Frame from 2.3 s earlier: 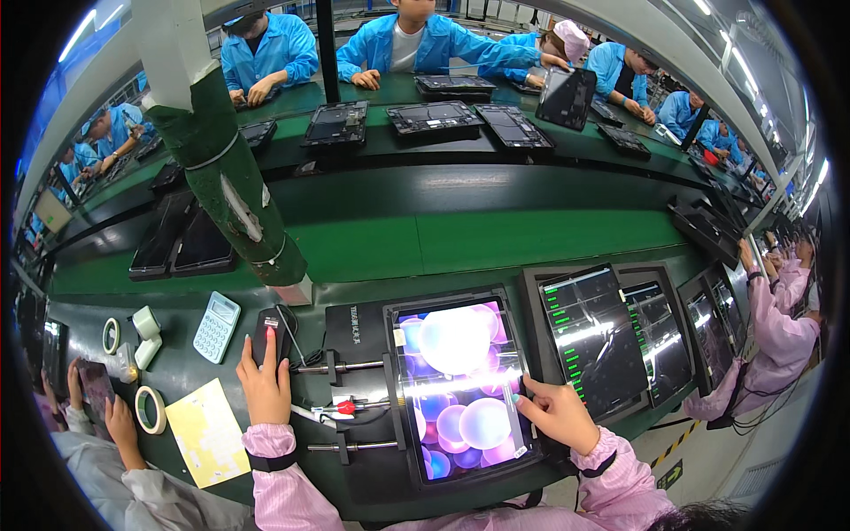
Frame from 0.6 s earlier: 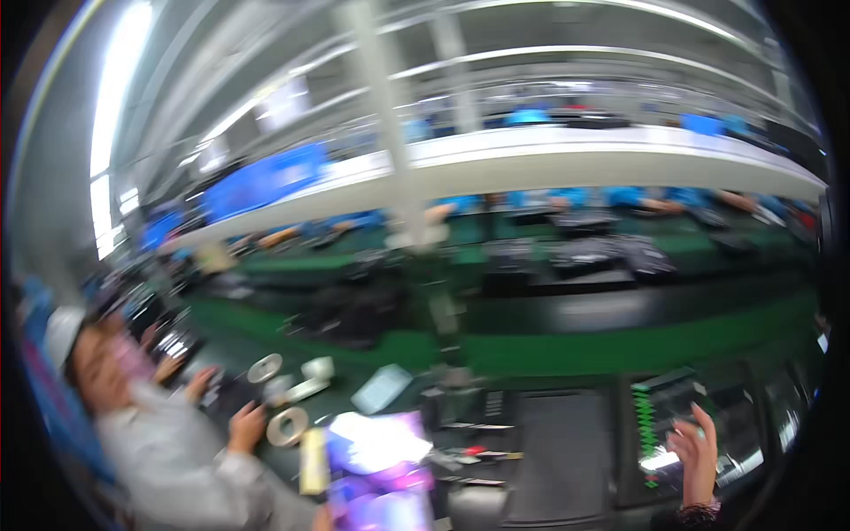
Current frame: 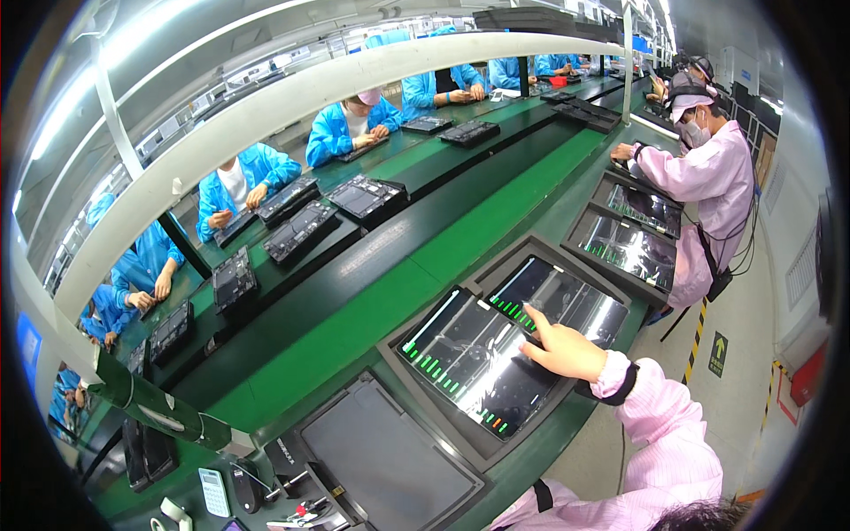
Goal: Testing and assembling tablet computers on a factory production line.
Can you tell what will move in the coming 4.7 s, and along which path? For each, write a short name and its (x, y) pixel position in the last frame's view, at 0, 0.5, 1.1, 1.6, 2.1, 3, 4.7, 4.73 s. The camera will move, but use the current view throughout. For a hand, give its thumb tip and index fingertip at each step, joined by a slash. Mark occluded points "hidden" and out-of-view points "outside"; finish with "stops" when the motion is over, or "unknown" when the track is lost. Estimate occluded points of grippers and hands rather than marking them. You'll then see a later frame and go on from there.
tablet with green and red test list: (475, 364) (475, 361) (461, 380) stops
tablet with green test list: (564, 300) (564, 300) (564, 300) (562, 304) (563, 306) (396, 454) (403, 457) (403, 457)
left hand: outside/(436, 504) outside/(307, 508) outside/(275, 527) outside (298, 506)/(284, 495) (292, 513)/(286, 512) (323, 509)/(307, 499) (323, 509)/(307, 499)
right hand: (522, 343)/(532, 309) (506, 332)/(506, 336) (545, 290)/(553, 285) (596, 259)/(600, 282) (624, 257)/(610, 278) (444, 429)/(430, 421) (432, 445)/(435, 426) (431, 445)/(434, 426)

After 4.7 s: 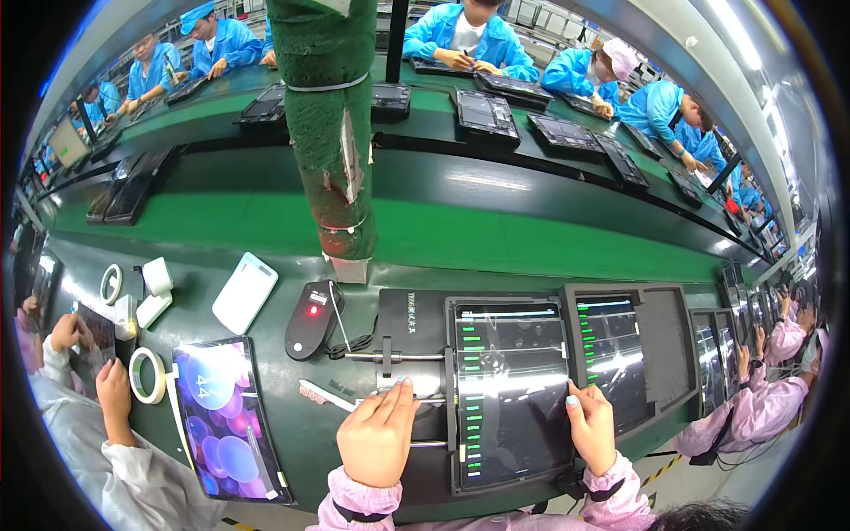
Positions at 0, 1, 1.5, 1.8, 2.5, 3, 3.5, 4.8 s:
tablet with green and red test list: (612, 361) (612, 361) (612, 361) (612, 361) (605, 360) (599, 303) (569, 214) (468, 182)
tablet with green test list: (511, 392) (615, 375) (706, 349) (692, 335) (684, 344) (669, 301) (652, 225) (639, 242)
black foam tray: (640, 356) (640, 356) (640, 356) (640, 356) (637, 354) (628, 301) (612, 221) (616, 250)
black foam tray: (717, 361) (717, 361) (717, 361) (717, 361) (717, 361) (717, 361) (717, 361) (665, 363)
tablet with green test list: (709, 368) (709, 368) (709, 368) (709, 368) (709, 368) (709, 368) (709, 368) (644, 371)
toggle clamp with red handle: (396, 396) (408, 390) (399, 400) (398, 401) (413, 405) stops
left hand: (412, 405)/(405, 384) (402, 393)/(395, 375) (385, 395)/(380, 375) (380, 392)/(373, 374) (404, 392)/(397, 375) (413, 393)/(405, 375) (404, 395)/(401, 374) (414, 392)/(407, 376)
right hand: (564, 400)/(570, 383) (596, 430)/(610, 371) (714, 357)/(700, 344) (701, 336)/(682, 332) (618, 430)/(657, 401) (624, 368)/(663, 340) (592, 264)/(640, 255) (630, 339)/(619, 349)

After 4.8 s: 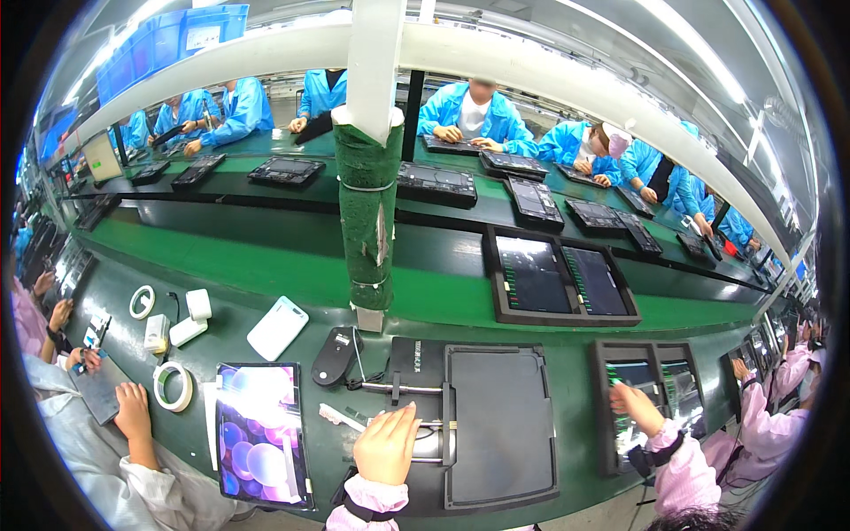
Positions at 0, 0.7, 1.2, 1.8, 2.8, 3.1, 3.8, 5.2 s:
black foam tray: (653, 402) (630, 403) (620, 413) stops
tablet with green test list: (632, 412) (605, 411) stops
white pen: (343, 419) (343, 419) (369, 426) (297, 356) (341, 467) (336, 482) (330, 490) (651, 63)
toggle clamp with red handle: (418, 427) (402, 419) stops
left hand: (417, 423)/(412, 408) (444, 505)/(446, 486) (354, 423)/(357, 410) (267, 354)/(266, 346) outside/(316, 528) outside outside (125, 407)/(117, 398)
right hand: (618, 384)/(609, 396) (653, 393)/(657, 381) (631, 420)/(625, 403) (622, 425)/(613, 415) (308, 463)/(310, 465) (311, 484)/(310, 489) (308, 487)/(309, 489) (659, 51)/(670, 32)

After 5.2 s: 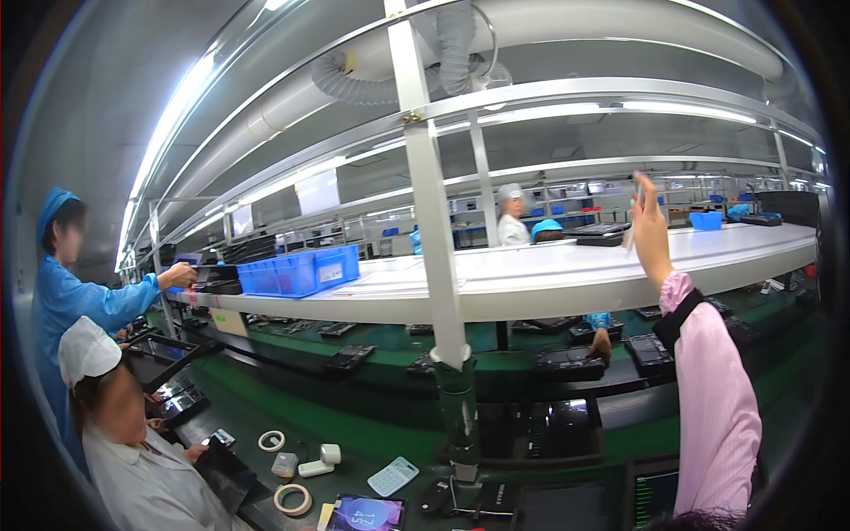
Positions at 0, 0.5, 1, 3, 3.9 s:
left hand: (227, 502)/(221, 494) (275, 516)/(269, 506) outside unknown
right hand: (634, 207)/(635, 184) (510, 267)/(507, 240) (684, 396)/(684, 356) (736, 466)/(729, 461) (703, 503)/(714, 484)

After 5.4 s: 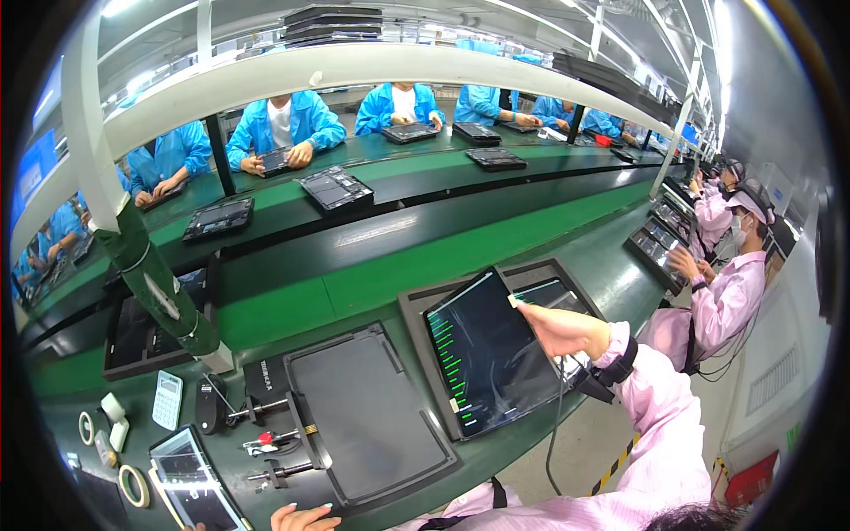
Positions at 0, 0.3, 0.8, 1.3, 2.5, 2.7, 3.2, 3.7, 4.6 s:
tablet with green test list: (494, 352) (505, 352) (633, 350) (443, 435) (379, 429) (381, 427) (400, 421) stops
left hand: (330, 527)/(332, 521) (379, 530)/(377, 522) outside/(417, 521) (365, 523)/(361, 474) (338, 482)/(312, 454) (340, 480)/(324, 454) (342, 481)/(335, 455) (350, 490)/(340, 475) (390, 492)/(369, 454)
right hand: (520, 303)/(504, 316) (553, 321)/(541, 324) (643, 359)/(623, 354) (530, 402)/(503, 395) unknown

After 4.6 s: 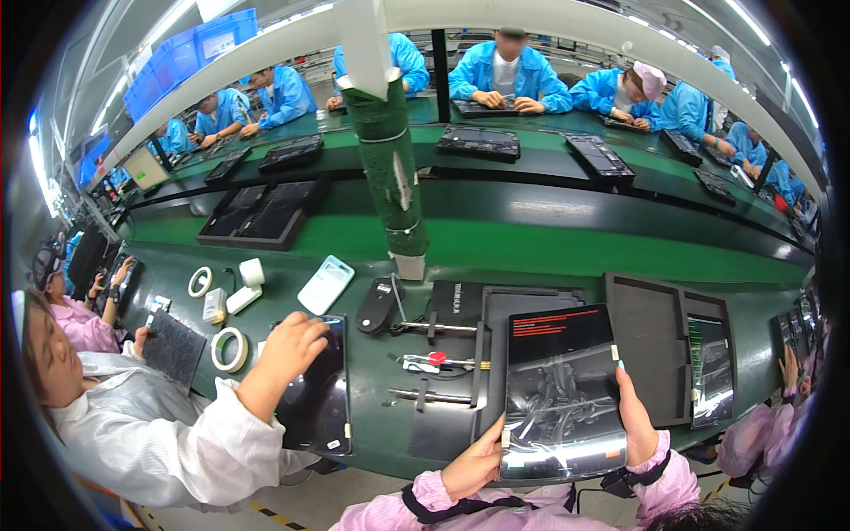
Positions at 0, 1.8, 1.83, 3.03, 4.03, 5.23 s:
tablet with green test list: (562, 392) (539, 368) stops
toggle clamp with red handle: (436, 360) (434, 365) (435, 364) (444, 367) (443, 371) (418, 367)
left hand: (508, 454)/(508, 411) (431, 364)/(427, 351) (431, 365)/(427, 352) (447, 368)/(443, 351) (445, 369)/(441, 353) (373, 328)/(363, 301)
right hand: (619, 366)/(591, 374) (599, 364)/(604, 342) (600, 362)/(608, 337) (516, 418)/(503, 397) (600, 371)/(595, 388) (588, 376)/(584, 371)

